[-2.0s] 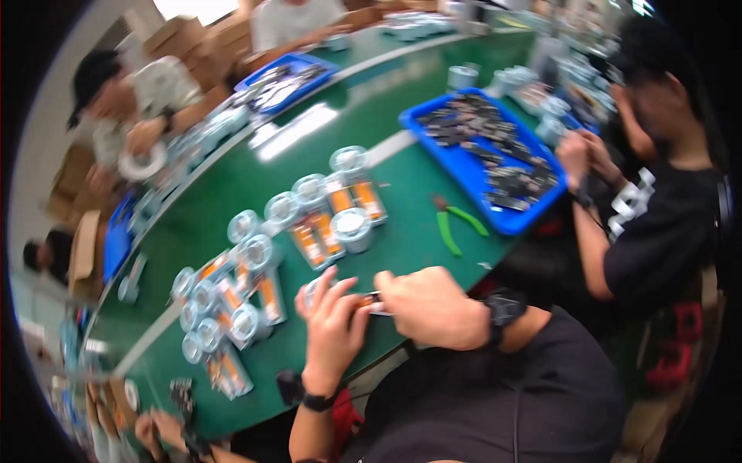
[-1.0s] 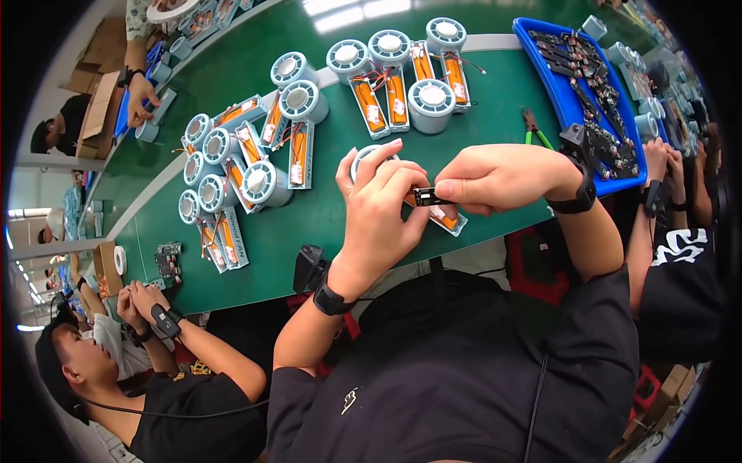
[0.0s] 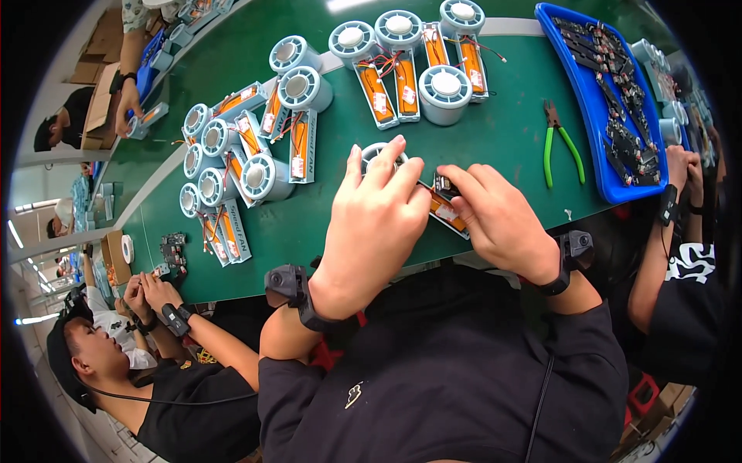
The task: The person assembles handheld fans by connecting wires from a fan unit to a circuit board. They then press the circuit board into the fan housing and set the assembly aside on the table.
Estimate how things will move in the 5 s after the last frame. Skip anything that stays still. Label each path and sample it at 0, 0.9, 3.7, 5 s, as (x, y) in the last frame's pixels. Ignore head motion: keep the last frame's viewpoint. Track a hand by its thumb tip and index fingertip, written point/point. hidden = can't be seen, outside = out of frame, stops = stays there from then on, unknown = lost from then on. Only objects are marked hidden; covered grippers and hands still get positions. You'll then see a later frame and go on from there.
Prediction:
light blue handheld fan housing: (417, 190) (406, 185) outside outside
black circuit board: (446, 186) (438, 189) outside hidden
light blue handheld fan housing: (146, 120) (146, 120) (153, 65) (391, 183)
left hand: (406, 200)/(414, 190) (393, 201)/(403, 193) (133, 56)/(128, 51) (394, 270)/(359, 259)
right hand: (459, 201)/(443, 171) (441, 204)/(430, 178) (467, 192)/(454, 187) (385, 290)/(375, 270)

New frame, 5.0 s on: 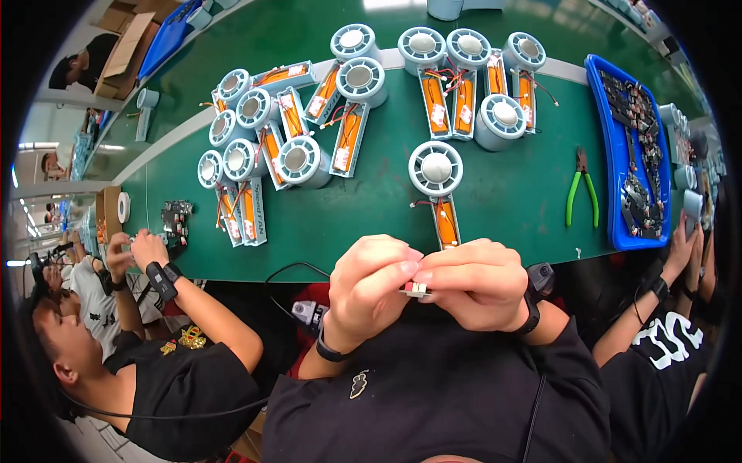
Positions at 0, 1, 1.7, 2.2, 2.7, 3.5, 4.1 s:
black circuit board: (416, 289) (414, 217) (423, 223) (402, 216) (418, 227) (428, 227) (403, 204)
left hand: (428, 276)/(404, 260) (411, 224)/(419, 199) (427, 226)/(436, 206) (421, 223)/(411, 188) (419, 236)/(425, 204) (425, 231)/(433, 201) (421, 218)/(409, 184)
right hand: (418, 295)/(417, 274) (433, 220)/(431, 210) (432, 211)/(457, 206) (457, 202)/(467, 197) (445, 216)/(435, 205) (445, 225)/(436, 216) (440, 237)/(437, 219)

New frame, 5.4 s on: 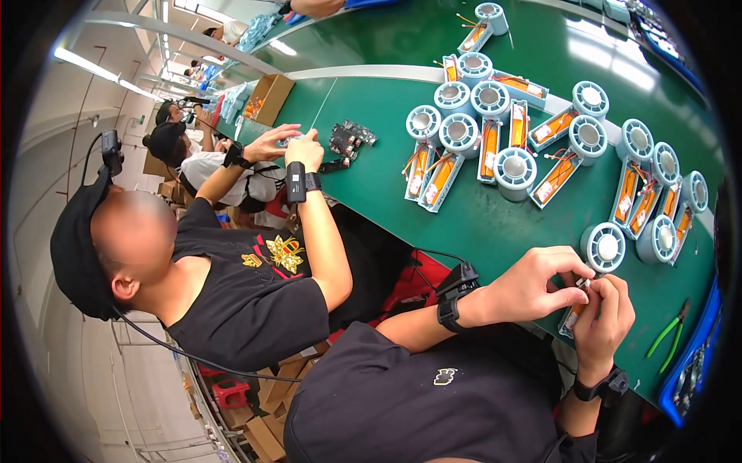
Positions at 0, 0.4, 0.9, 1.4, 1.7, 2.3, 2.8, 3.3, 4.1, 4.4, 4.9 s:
light blue handheld fan housing: (592, 270) (595, 271) (594, 270) (598, 273) (594, 274) (594, 274) (602, 274) (612, 276) (612, 271) stops
black circuit board: (582, 285) (580, 283) (578, 280) (582, 285) (579, 290) (579, 292) (610, 310) (627, 287) (624, 296) (616, 302) (617, 300)
left hand: (579, 299)/(590, 275) (577, 300)/(586, 278) (579, 298)/(586, 271) (580, 308)/(589, 278) (579, 313)/(588, 287) (579, 314)/(590, 288) (602, 299)/(617, 277) (610, 298)/(611, 286) (600, 292)/(601, 278) (590, 295)/(591, 287) (597, 289)/(601, 280)
right hand: (595, 285)/(596, 283) (591, 287)/(593, 285) (589, 284)/(592, 281) (593, 288)/(596, 288) (598, 289)/(603, 289) (596, 294)/(604, 297) (601, 328)/(610, 323) (627, 299)/(628, 287) (618, 309)/(629, 287) (604, 304)/(620, 285) (608, 310)/(623, 285)

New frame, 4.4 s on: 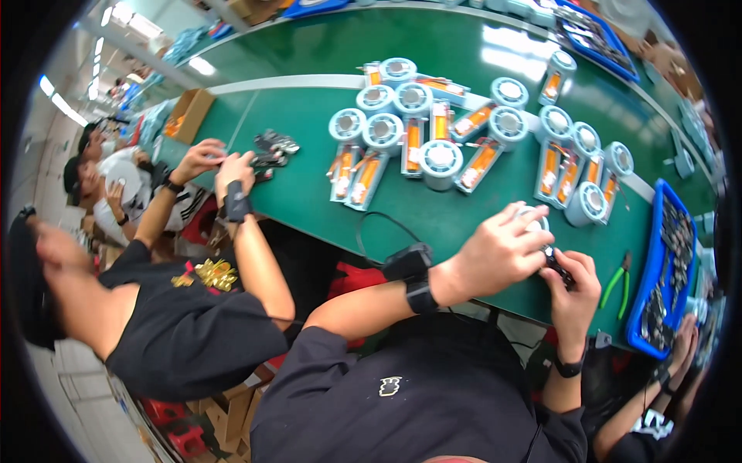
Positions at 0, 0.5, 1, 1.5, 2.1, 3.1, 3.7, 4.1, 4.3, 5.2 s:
light blue handheld fan housing: (540, 241) (542, 240) (537, 237) (539, 233) (548, 238) (534, 239) (533, 240) (538, 243) (536, 242) (569, 74)
black circuit board: (558, 266) (558, 264) (553, 261) (553, 255) (565, 262) (544, 256) (540, 257) (547, 266) (548, 266) (572, 75)
left hand: (531, 263)/(530, 256) (537, 256)/(539, 247) (536, 261)/(534, 253) (539, 261)/(534, 255) (542, 263)/(535, 257) (523, 258)/(532, 253) (525, 262)/(527, 254) (529, 258)/(535, 251) (529, 261)/(539, 261) (554, 73)/(553, 70)
right hand: (546, 271)/(558, 250) (551, 275)/(561, 249) (558, 274)/(555, 249) (563, 275)/(557, 252) (576, 269)/(568, 254) (550, 266)/(556, 245) (543, 270)/(552, 251) (552, 275)/(547, 261) (551, 268)/(548, 253) (558, 280)/(559, 271)

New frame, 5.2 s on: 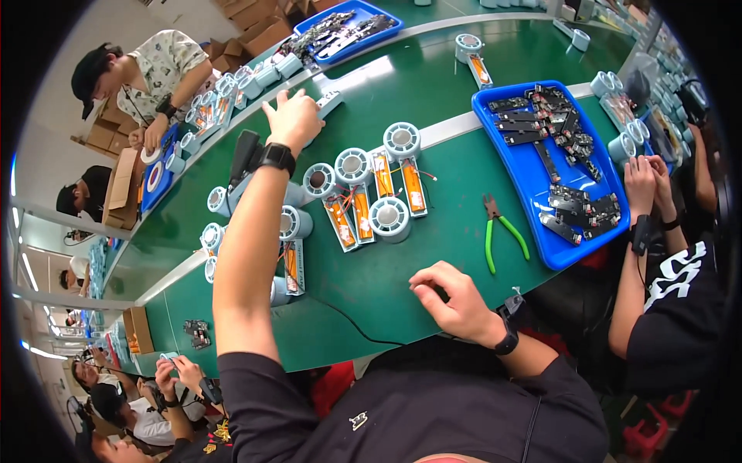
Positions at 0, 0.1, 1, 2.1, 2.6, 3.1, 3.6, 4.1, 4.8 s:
light blue handheld fan housing: (473, 59) (473, 59) (427, 78) (381, 282) stops
black circuit board: hidden hidden hidden hidden hidden (338, 337) (344, 328) (362, 310) (373, 297)
left hand: (319, 111)/(318, 108) (317, 101)/(313, 97) (325, 337)/(324, 343) (464, 303)/(445, 281) (423, 341)/(420, 326) (358, 335)/(354, 308) (356, 320)/(341, 297) (368, 319)/(368, 297) (381, 296)/(378, 272)
right hand: (418, 296)/(414, 287) (418, 303)/(415, 296) (464, 103)/(458, 82) (543, 112)/(530, 103) (499, 254)/(489, 239) (391, 349)/(383, 349) (383, 318)/(379, 305) (385, 304)/(377, 299) (395, 279)/(390, 276)

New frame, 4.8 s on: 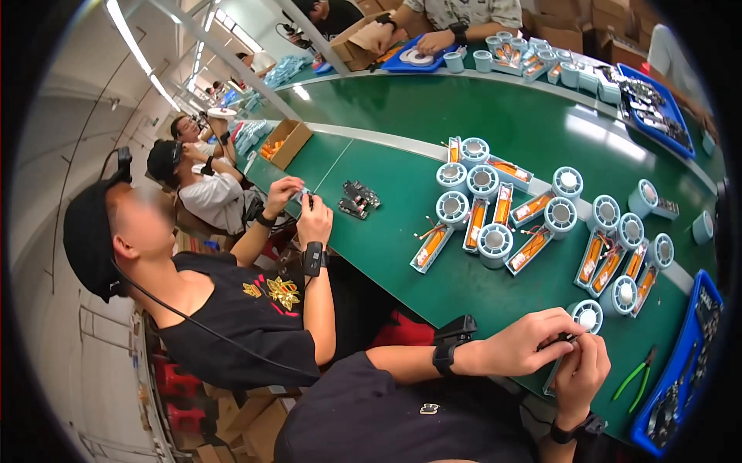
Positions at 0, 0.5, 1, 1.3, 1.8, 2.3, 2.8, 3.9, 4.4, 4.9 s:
black circuit board: (559, 339) (561, 337) (559, 346) (562, 344) (562, 341) (554, 337) (558, 345) (543, 341) (553, 352) (555, 347)
left hand: (564, 345)/(582, 327) (568, 346)/(578, 334) (566, 354)/(572, 351) (564, 359)/(574, 351) (550, 345)/(576, 332) (548, 344)/(569, 328) (550, 351)/(571, 334) (532, 343)/(559, 337) (541, 353)/(568, 340) (549, 360)/(581, 328)
right hand: (577, 342)/(579, 336) (577, 338)/(578, 335) (577, 342)/(588, 342) (577, 346)/(586, 346) (576, 343)/(580, 334) (565, 345)/(564, 337) (566, 347)/(569, 341) (573, 349)/(584, 343) (562, 352)/(570, 341) (567, 356)/(568, 349)

